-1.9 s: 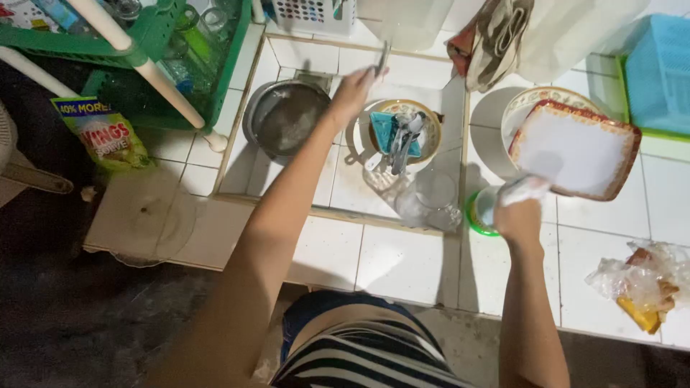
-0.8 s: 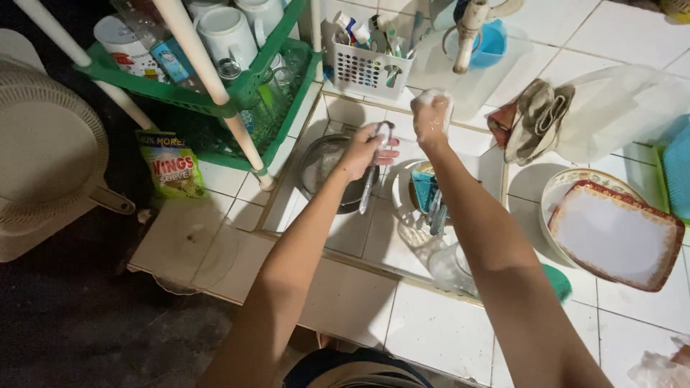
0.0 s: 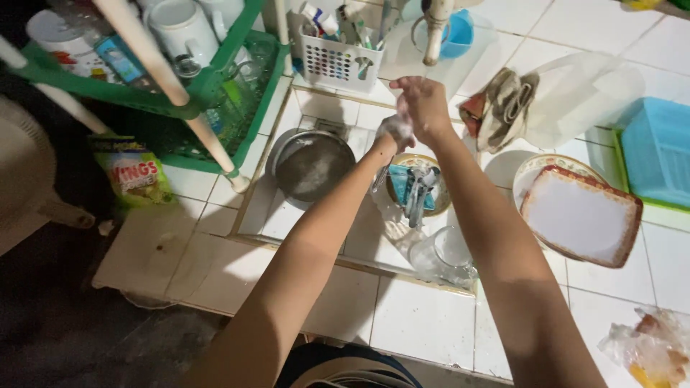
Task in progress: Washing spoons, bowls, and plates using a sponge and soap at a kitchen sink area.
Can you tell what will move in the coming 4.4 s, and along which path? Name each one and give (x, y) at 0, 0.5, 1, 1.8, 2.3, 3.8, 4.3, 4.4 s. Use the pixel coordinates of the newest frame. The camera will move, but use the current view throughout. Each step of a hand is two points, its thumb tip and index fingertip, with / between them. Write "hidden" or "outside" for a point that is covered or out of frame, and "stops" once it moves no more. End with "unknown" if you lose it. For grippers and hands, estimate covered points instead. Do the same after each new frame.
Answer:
metal spoon: (383, 175) (389, 141) (404, 131) (390, 122) (423, 97) (407, 116) (391, 144) (387, 139)
left hand: (414, 127)/(415, 133) (406, 128)/(412, 132) (419, 118)/(418, 131) (390, 122)/(387, 139) (413, 127)/(411, 124) (408, 119)/(410, 122) (409, 120)/(415, 102) (403, 117)/(411, 98)
right hand: (400, 87)/(392, 87) (395, 76)/(387, 76) (420, 94)/(425, 83) (430, 53)/(412, 59) (393, 119)/(387, 119) (442, 88)/(426, 98) (410, 174)/(415, 174) (411, 175)/(419, 174)

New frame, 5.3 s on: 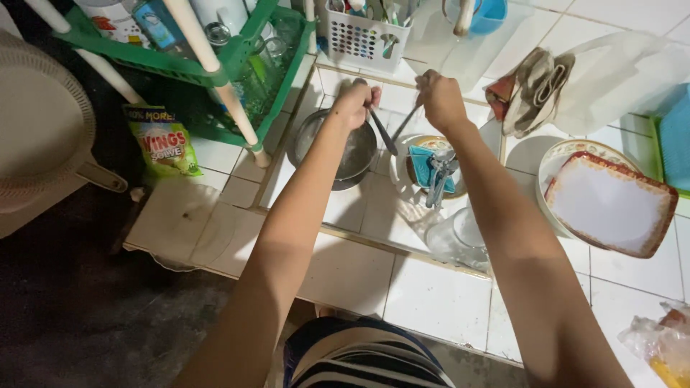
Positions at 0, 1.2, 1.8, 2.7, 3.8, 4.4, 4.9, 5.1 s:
metal spoon: (376, 122) (403, 86) (417, 82) (405, 123) (405, 100) (412, 96) (367, 73) (370, 74)
metal spoon: (411, 113) (425, 93) (437, 85) (421, 88) (423, 96) (426, 86) (375, 63) (380, 63)
metal spoon: hidden hidden hidden hidden hidden (432, 151) (428, 98) (432, 94)
left hand: (377, 87)/(383, 85) (406, 77)/(401, 82) (418, 76)/(415, 81) (416, 95)/(422, 110) (431, 105)/(422, 116) (439, 88)/(447, 107) (388, 66)/(397, 85) (393, 68)/(400, 88)
right hand: (422, 90)/(418, 79) (426, 69)/(425, 82) (436, 66)/(435, 80) (415, 73)/(410, 69) (419, 147)/(428, 152) (415, 145)/(428, 150) (432, 71)/(425, 64) (435, 58)/(435, 72)

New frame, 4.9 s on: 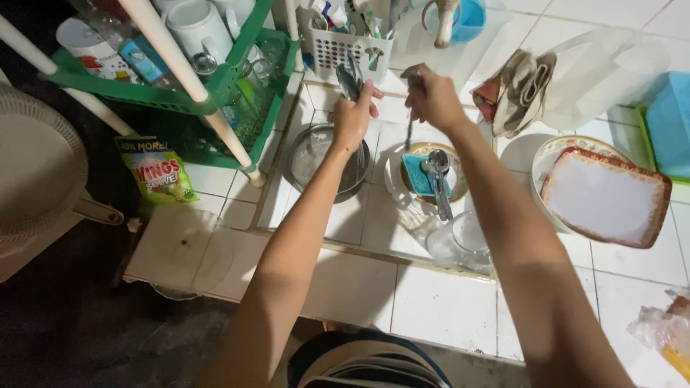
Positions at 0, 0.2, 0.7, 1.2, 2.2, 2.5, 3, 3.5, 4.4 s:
metal spoon: (349, 91) (353, 91) (380, 94) (377, 100) (390, 125) (388, 111) (361, 96) (365, 97) (375, 106)
metal spoon: (357, 80) (362, 80) (388, 88) (388, 92) hidden hidden hidden hidden hidden
metal spoon: hidden hidden hidden hidden (429, 190) (395, 138) (393, 110) (397, 105) (398, 93)
left hand: (370, 82)/(380, 99) (375, 84)/(384, 102) (401, 95)/(405, 101) (413, 104)/(412, 97) (417, 103)/(417, 113) (376, 71)/(396, 109) (386, 92)/(389, 91) (390, 98)/(391, 95) (395, 99)/(392, 114)
right hand: (413, 84)/(406, 77) (415, 71)/(417, 84) (415, 70)/(418, 79) (426, 65)/(421, 77) (424, 185)/(424, 180) (395, 128)/(397, 113) (397, 86)/(395, 82) (403, 83)/(404, 75) (407, 60)/(400, 87)

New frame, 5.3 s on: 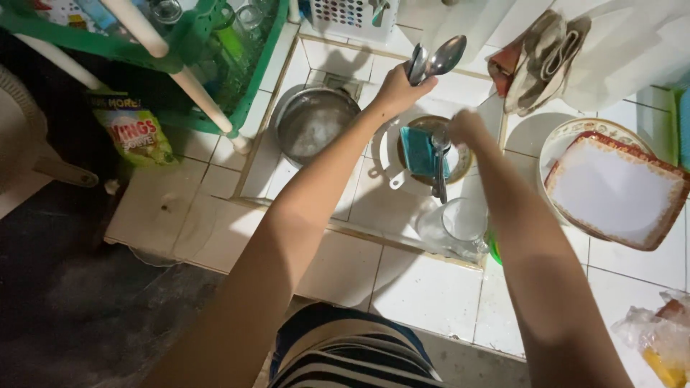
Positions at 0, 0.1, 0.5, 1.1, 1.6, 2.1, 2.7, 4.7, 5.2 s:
metal spoon: (414, 75) (418, 69) (410, 76) (397, 63) (370, 55) (383, 62) (390, 62) hidden hidden
metal spoon: (440, 164) (440, 164) (442, 158) (421, 126) (421, 116) (399, 123) (388, 112) hidden hidden
left hand: (437, 79)/(427, 77) (436, 75)/(430, 78) (446, 71)/(433, 76) (431, 33)/(415, 59) (397, 39)/(403, 47) (412, 57)/(397, 82) (419, 63)/(412, 70) (369, 164)/(371, 165) (363, 168)/(367, 165)
right hand: (450, 133)/(458, 136) (442, 145)/(450, 149) (436, 146)/(458, 130) (418, 102)/(424, 98) (433, 58)/(432, 36) (426, 61)/(427, 46) (421, 57)/(422, 39) unknown

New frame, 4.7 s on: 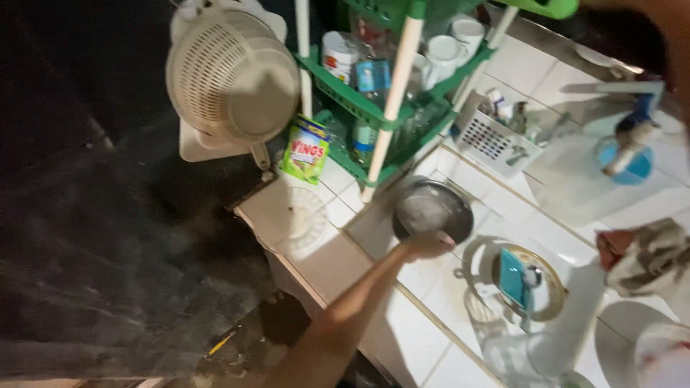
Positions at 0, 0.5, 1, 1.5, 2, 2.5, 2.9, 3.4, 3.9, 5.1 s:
square teal dish with cream underside: (514, 278) (514, 278) (514, 278) (497, 274) (492, 222) (499, 226) (507, 220) (509, 206) (542, 212) (540, 211)
left hand: (454, 246)/(453, 249) (446, 247)/(448, 248) (461, 252)/(467, 248) (488, 266)/(477, 265) (482, 210)/(474, 203) (467, 210)/(475, 212) (473, 198)/(479, 202) (477, 186)/(490, 192) (495, 192)/(512, 218) (499, 213)/(505, 214)

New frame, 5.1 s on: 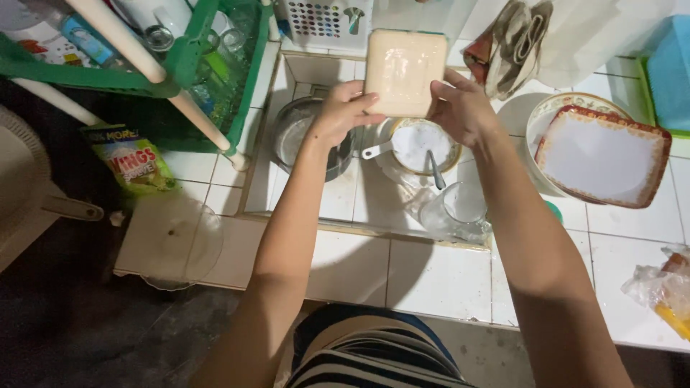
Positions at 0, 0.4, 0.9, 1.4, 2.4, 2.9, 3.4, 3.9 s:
square teal dish with cream underside: (405, 73) (378, 75) (418, 74) (418, 70) (412, 62) (407, 67) (419, 64) (394, 65)
left hand: (375, 96)/(382, 92) (353, 104)/(362, 100) (376, 51)/(399, 48) (367, 50)/(389, 41) (367, 46)/(393, 47) (365, 52)/(387, 40) (371, 49)/(390, 52) (354, 47)/(388, 49)
right hand: (435, 83)/(426, 67) (421, 99)/(404, 67) (445, 100)/(431, 91) (379, 73)/(393, 42) (388, 77)/(397, 44) (421, 79)/(428, 60) (384, 84)/(391, 48) (403, 98)/(404, 96)

